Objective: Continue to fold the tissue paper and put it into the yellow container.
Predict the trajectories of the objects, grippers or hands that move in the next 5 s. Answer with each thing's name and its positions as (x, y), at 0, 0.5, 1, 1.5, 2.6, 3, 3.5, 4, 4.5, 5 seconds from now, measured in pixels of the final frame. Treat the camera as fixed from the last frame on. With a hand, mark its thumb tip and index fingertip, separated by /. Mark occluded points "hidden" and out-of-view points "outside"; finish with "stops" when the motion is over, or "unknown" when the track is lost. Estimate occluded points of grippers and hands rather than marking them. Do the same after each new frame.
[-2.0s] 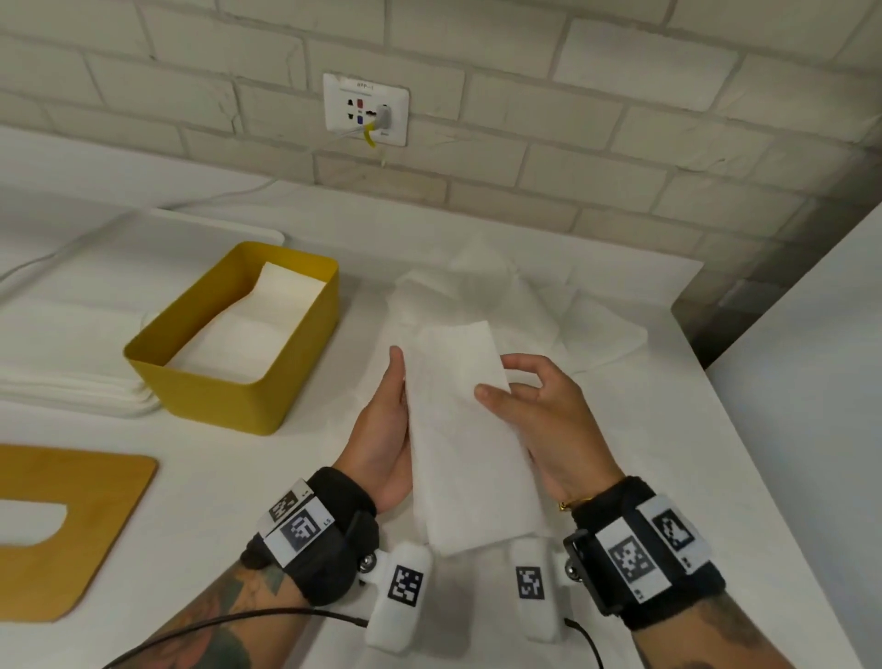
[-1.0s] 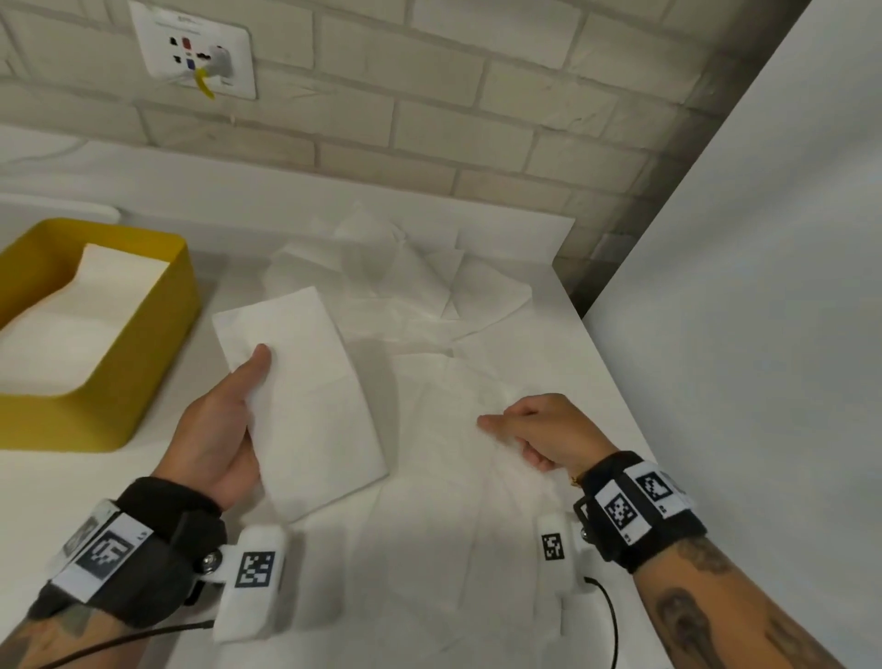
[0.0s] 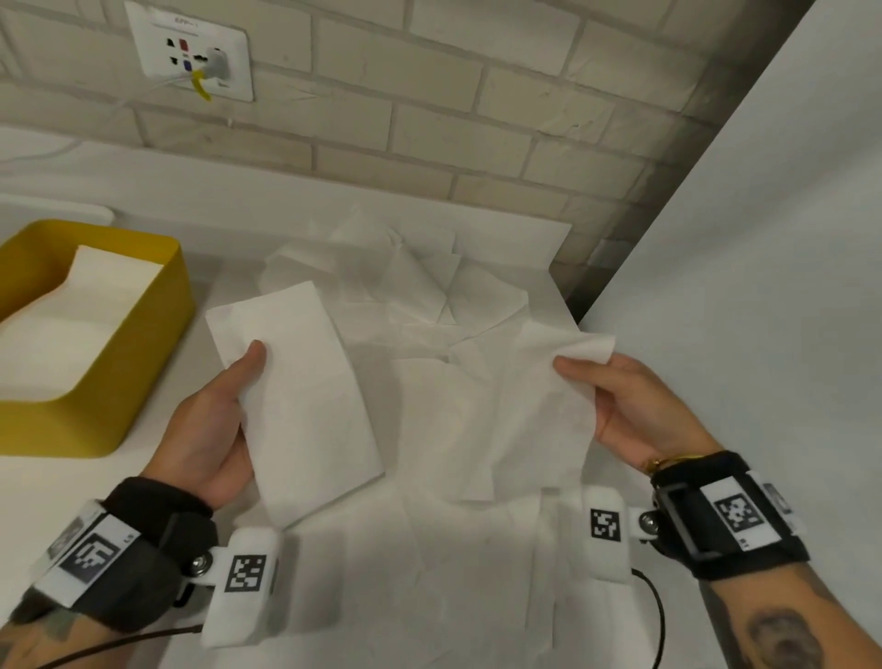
stack of folded white tissues: (299, 400) (327, 433) (322, 429) (330, 452) (261, 385) (269, 393) (263, 387) (275, 388) (270, 386) (280, 396)
white tissue sheet: (510, 411) (387, 408) (387, 414) (386, 389) hidden hidden hidden hidden hidden hidden
white tissue sheet: hidden hidden hidden hidden (455, 451) (443, 439) (444, 404) (498, 351) (504, 224) (475, 423)
left hand: (264, 348)/(290, 345) (325, 361)/(360, 366) (324, 357)/(360, 364) (310, 341)/(366, 342) (211, 328)/(239, 319) (215, 336)/(244, 327) (205, 328)/(232, 317) (219, 328)/(243, 314) (216, 327)/(241, 314) (233, 339)/(259, 331)
right hand: (560, 364)/(538, 347) (410, 368)/(400, 356) (417, 385)/(409, 385) (387, 343)/(384, 324) (479, 396)/(485, 384) (430, 361)/(436, 357) (451, 308)/(453, 313) (519, 243)/(519, 208) (559, 179)/(559, 130) (520, 406)/(521, 379)

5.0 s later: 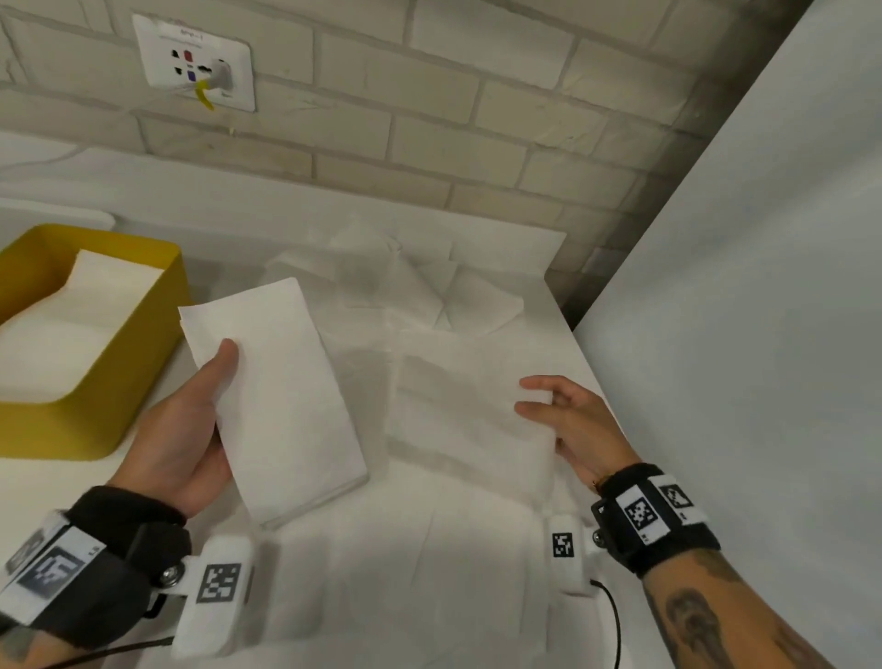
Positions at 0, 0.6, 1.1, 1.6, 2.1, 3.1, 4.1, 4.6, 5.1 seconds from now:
stack of folded white tissues: (278, 400) (280, 404) (265, 405) (283, 403) (296, 399) (300, 399) (274, 408) (267, 411) (264, 402)
white tissue sheet: (471, 428) (471, 429) (468, 425) (468, 432) (427, 333) (305, 399) hidden hidden hidden
left hand: (233, 343)/(259, 335) (236, 347)/(261, 341) (214, 349)/(240, 337) (241, 340)/(267, 335) (249, 335)/(287, 337) (261, 336)/(300, 341) (233, 350)/(264, 345) (223, 357)/(252, 349) (222, 344)/(250, 339)
right hand: (516, 411)/(517, 385) (527, 405)/(553, 373) (519, 409)/(508, 364) (462, 435)/(464, 415) (460, 289)/(461, 274) (308, 354)/(331, 349) (462, 389)/(507, 383) (487, 369)/(495, 337) (504, 358)/(516, 362)

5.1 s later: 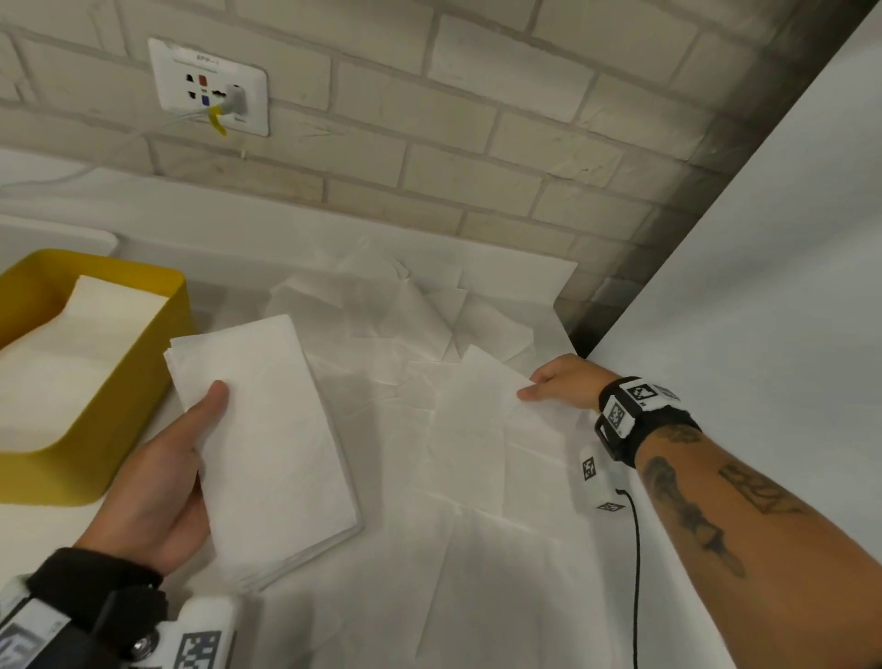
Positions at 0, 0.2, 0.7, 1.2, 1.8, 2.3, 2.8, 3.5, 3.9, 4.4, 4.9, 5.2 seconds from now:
stack of folded white tissues: (266, 446) (270, 424) (360, 395) (391, 416) (364, 444) (364, 462) (365, 435) (383, 449) (383, 433) (394, 418) (288, 408) (260, 422)
white tissue sheet: (499, 439) (519, 418) (605, 420) (468, 510) (408, 481) (416, 475) (449, 469) (395, 453) (382, 438) hidden hidden hidden
left hand: (224, 385)/(254, 375) (232, 370)/(265, 364) (330, 338)/(368, 335) (385, 353)/(417, 355) (393, 402)/(425, 411) (369, 392)/(415, 404) (345, 376)/(388, 375) (332, 363)/(399, 373) (344, 359)/(382, 364) (358, 346)/(388, 344) (248, 460)/(224, 378) (220, 495)/(188, 432)
right hand: (515, 393)/(528, 398) (540, 364)/(546, 369) (567, 363)/(594, 375) (472, 362)/(478, 362) (409, 324)/(429, 325) (473, 378)/(467, 381) (497, 384)/(484, 372) (436, 348)/(430, 347) (397, 424)/(419, 381) (392, 431)/(397, 384) (302, 419)/(285, 381) (264, 448)/(249, 427)

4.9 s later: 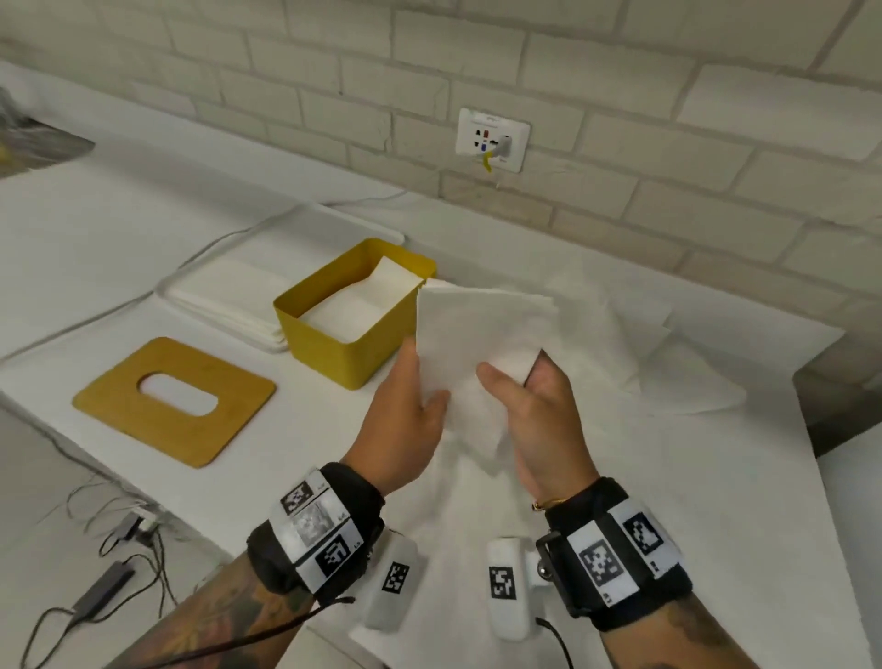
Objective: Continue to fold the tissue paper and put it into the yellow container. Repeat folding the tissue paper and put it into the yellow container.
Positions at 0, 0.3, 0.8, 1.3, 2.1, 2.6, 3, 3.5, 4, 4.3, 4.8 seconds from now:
stack of folded white tissues: (475, 361) (455, 365) (426, 307) (371, 296) (353, 292) (358, 313) (354, 301) stops
white tissue sheet: hidden hidden hidden hidden hidden hidden hidden hidden (476, 575) (487, 612) (598, 476)
left hand: (441, 389)/(444, 328) (419, 405)/(413, 359) (364, 324)/(375, 295) (312, 294)/(326, 293) (331, 368)/(335, 352) (331, 355)/(338, 356) (331, 352)/(345, 353) (403, 514)/(450, 496) (423, 568)/(459, 521) (461, 567)/(499, 506) (502, 457)/(537, 403)
right hand: (482, 371)/(479, 340) (453, 383)/(449, 363) (451, 289)/(446, 279) (407, 271)/(422, 260) (353, 304)/(346, 305) (358, 291)/(373, 287) (351, 274)/(367, 254) (573, 535)/(572, 503) (487, 641)/(525, 559) (542, 599)/(535, 599) (652, 567)/(666, 504)

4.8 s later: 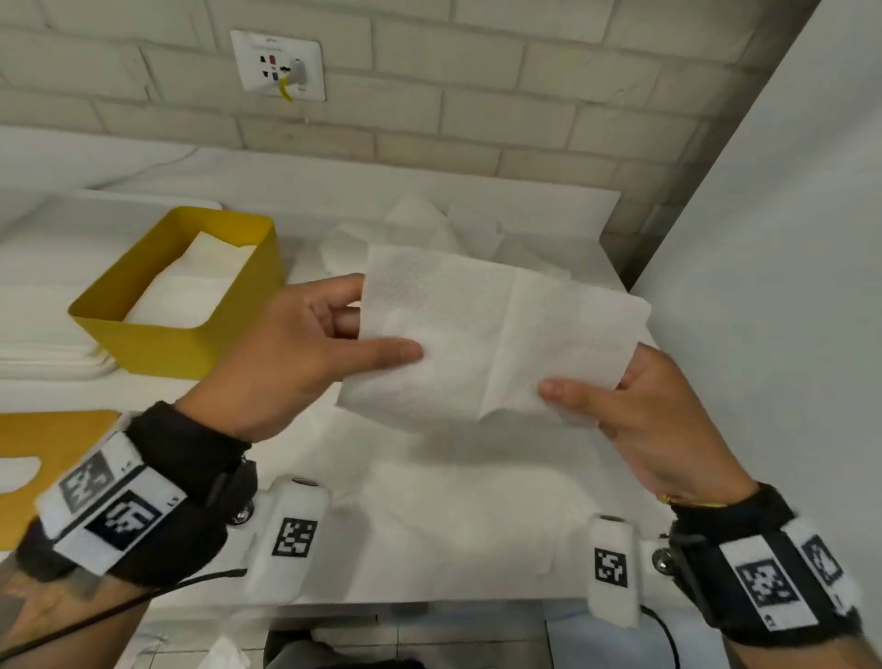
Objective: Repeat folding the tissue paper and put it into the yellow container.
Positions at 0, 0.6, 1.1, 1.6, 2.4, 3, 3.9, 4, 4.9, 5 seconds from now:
white tissue sheet: (493, 338) (442, 467) (392, 475) (329, 470) (326, 471) (327, 468) (327, 470) (327, 470) (319, 464) (303, 479)
white tissue sheet: hidden hidden hidden (469, 410) (444, 408) (503, 436) (501, 420) (489, 464) (409, 378) (364, 398)
left hand: (408, 354)/(422, 296) (387, 461)/(388, 437) (365, 414)/(387, 439) (309, 446)/(321, 434) (307, 446)/(320, 425) (306, 445)/(322, 425) (308, 445)/(322, 424) (308, 443)/(322, 424) (283, 428)/(302, 412) (273, 424)/(296, 410)
right hand: (553, 390)/(548, 340) (497, 455)/(497, 435) (386, 507)/(389, 470) (472, 386)/(476, 345) (463, 357)/(476, 359) (550, 369)/(555, 375) (499, 402)/(497, 388) (484, 477)/(480, 456) (397, 318)/(394, 310) (362, 332)/(358, 321)

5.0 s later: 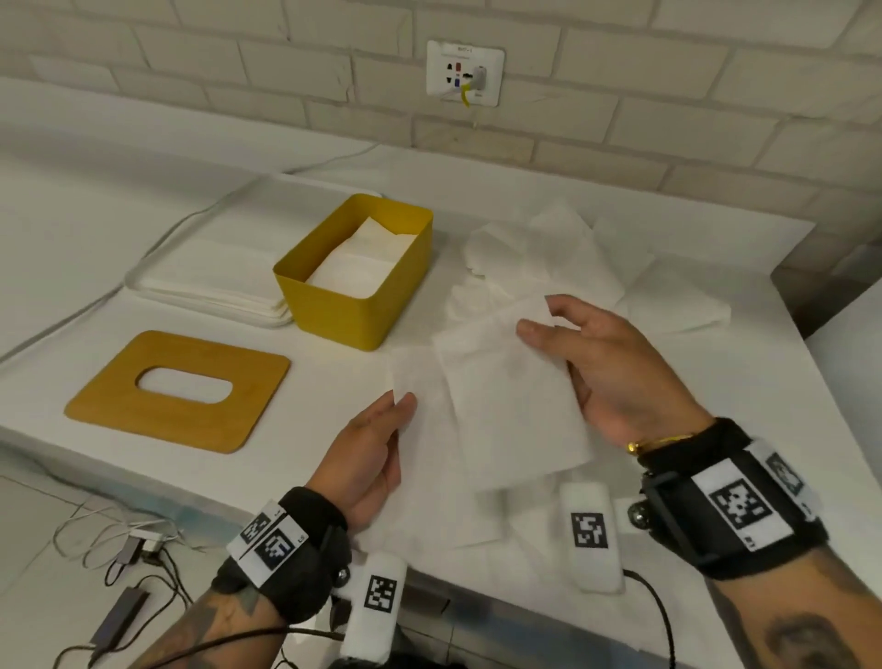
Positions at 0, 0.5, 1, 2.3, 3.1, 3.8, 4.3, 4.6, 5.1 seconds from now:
white tissue sheet: (430, 455) (446, 447) (443, 440) (440, 439) (476, 326) (530, 421) (541, 415) (538, 414) (518, 379)
white tissue sheet: (511, 393) (454, 444) hidden hidden hidden hidden hidden hidden hidden
white tissue sheet: hidden hidden (571, 446) (603, 414) (694, 378) (570, 412) (553, 407) (557, 412) (660, 329)
left hand: (414, 398)/(431, 391) (407, 388)/(438, 400) (421, 407)/(438, 400) (419, 408)/(440, 402) (459, 298)/(439, 203) (558, 356)/(566, 402) (543, 372)/(547, 395) (528, 361)/(544, 379) (513, 355)/(503, 316)
right hand: (522, 329)/(516, 318) (463, 414)/(469, 398) (557, 389)/(567, 379) (620, 348)/(624, 341) (711, 293)/(700, 224) (639, 278)/(660, 260) (608, 379)/(589, 379) (607, 368)/(605, 365) (709, 312)/(728, 235)

